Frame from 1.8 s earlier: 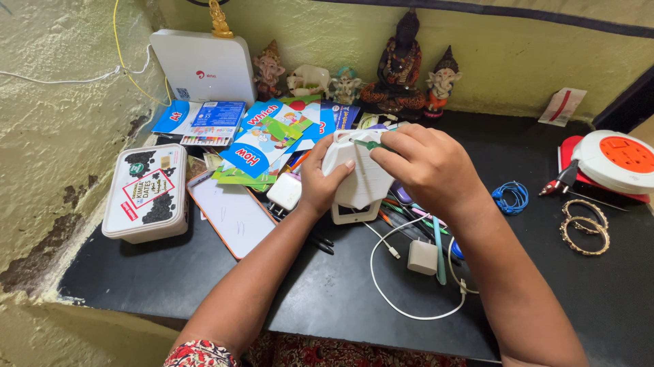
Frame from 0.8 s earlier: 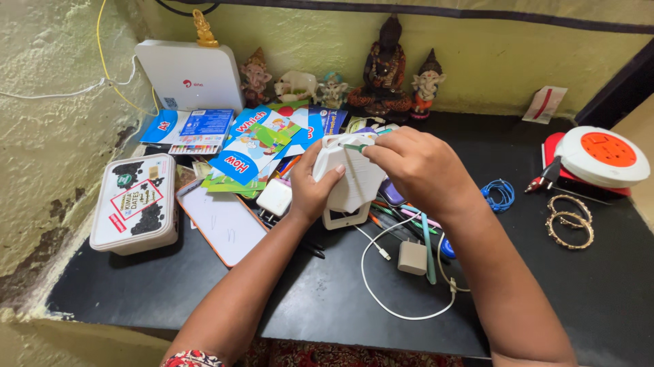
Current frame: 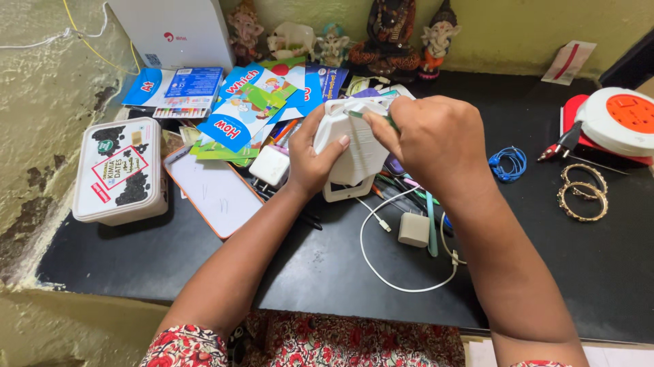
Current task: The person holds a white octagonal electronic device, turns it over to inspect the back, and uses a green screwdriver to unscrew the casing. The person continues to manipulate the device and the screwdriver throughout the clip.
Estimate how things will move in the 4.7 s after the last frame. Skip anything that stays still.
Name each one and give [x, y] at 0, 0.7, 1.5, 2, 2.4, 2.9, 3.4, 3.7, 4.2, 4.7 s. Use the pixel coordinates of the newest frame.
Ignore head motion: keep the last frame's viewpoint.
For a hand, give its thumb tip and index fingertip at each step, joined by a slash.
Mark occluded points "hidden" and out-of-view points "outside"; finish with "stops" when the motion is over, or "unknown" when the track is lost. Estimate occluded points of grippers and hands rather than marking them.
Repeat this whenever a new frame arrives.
white octagonal electronic device: [354, 149] [352, 150] [355, 150] [338, 135] [338, 134] [336, 132] [335, 131] [333, 131] [330, 138] [332, 138]
green screwdriver: [366, 116] [367, 116] [376, 110] [424, 105] [406, 106] [403, 107] [390, 109] [387, 107] [381, 112] [389, 117]
left hand: [344, 138]/[337, 103] [347, 139]/[338, 105] [345, 138]/[338, 104] [308, 122]/[311, 91] [307, 122]/[311, 91] [308, 123]/[307, 91] [309, 122]/[305, 91] [308, 122]/[303, 90] [311, 126]/[307, 96] [310, 128]/[308, 97]
right hand: [368, 116]/[405, 129] [367, 123]/[369, 104] [375, 105]/[394, 101] [433, 113]/[444, 94] [413, 115]/[419, 100] [406, 113]/[418, 104] [391, 121]/[414, 121] [388, 108]/[402, 105] [387, 119]/[377, 96] [387, 131]/[403, 114]

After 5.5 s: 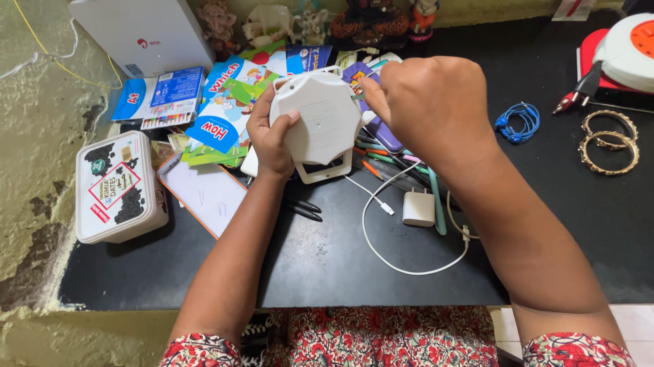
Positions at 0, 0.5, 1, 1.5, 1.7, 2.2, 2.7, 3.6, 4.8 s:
right hand: [360, 86]/[398, 97] [364, 89]/[402, 97] [364, 86]/[400, 98] [368, 96]/[401, 102] [359, 91]/[385, 87] [385, 91]/[369, 66] [376, 99]/[399, 92] [359, 82]/[376, 78] [396, 87]/[376, 74]

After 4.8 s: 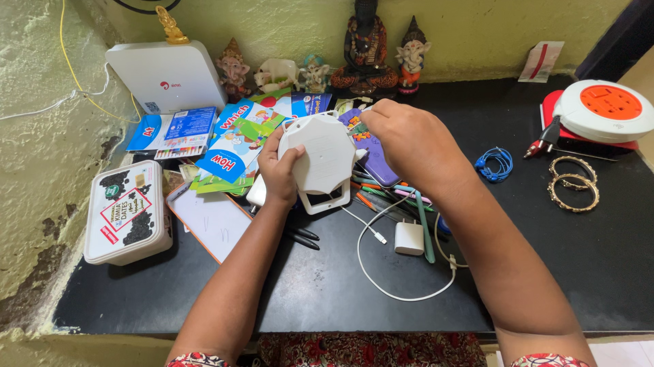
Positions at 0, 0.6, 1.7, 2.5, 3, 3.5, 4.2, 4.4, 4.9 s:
right hand: [384, 131]/[367, 120] [386, 131]/[370, 118] [377, 131]/[371, 120] [378, 132]/[372, 120] [379, 132]/[372, 118] [380, 132]/[372, 118] [378, 133]/[374, 122] [379, 133]/[376, 122] [361, 132]/[388, 133]

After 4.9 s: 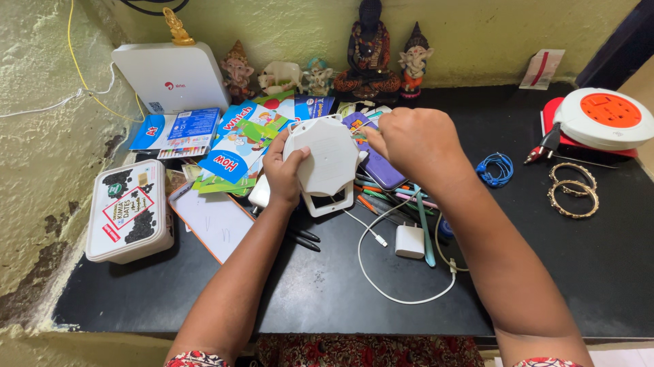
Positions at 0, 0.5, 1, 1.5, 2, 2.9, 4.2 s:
green screwdriver: [368, 128] [364, 130] [366, 132] [366, 132] [366, 132] [366, 132] [381, 131]
right hand: [365, 134]/[391, 136] [357, 138]/[386, 138] [361, 139]/[387, 136] [361, 141]/[385, 136] [361, 141]/[385, 136] [360, 142]/[384, 136] [386, 135]/[407, 130]

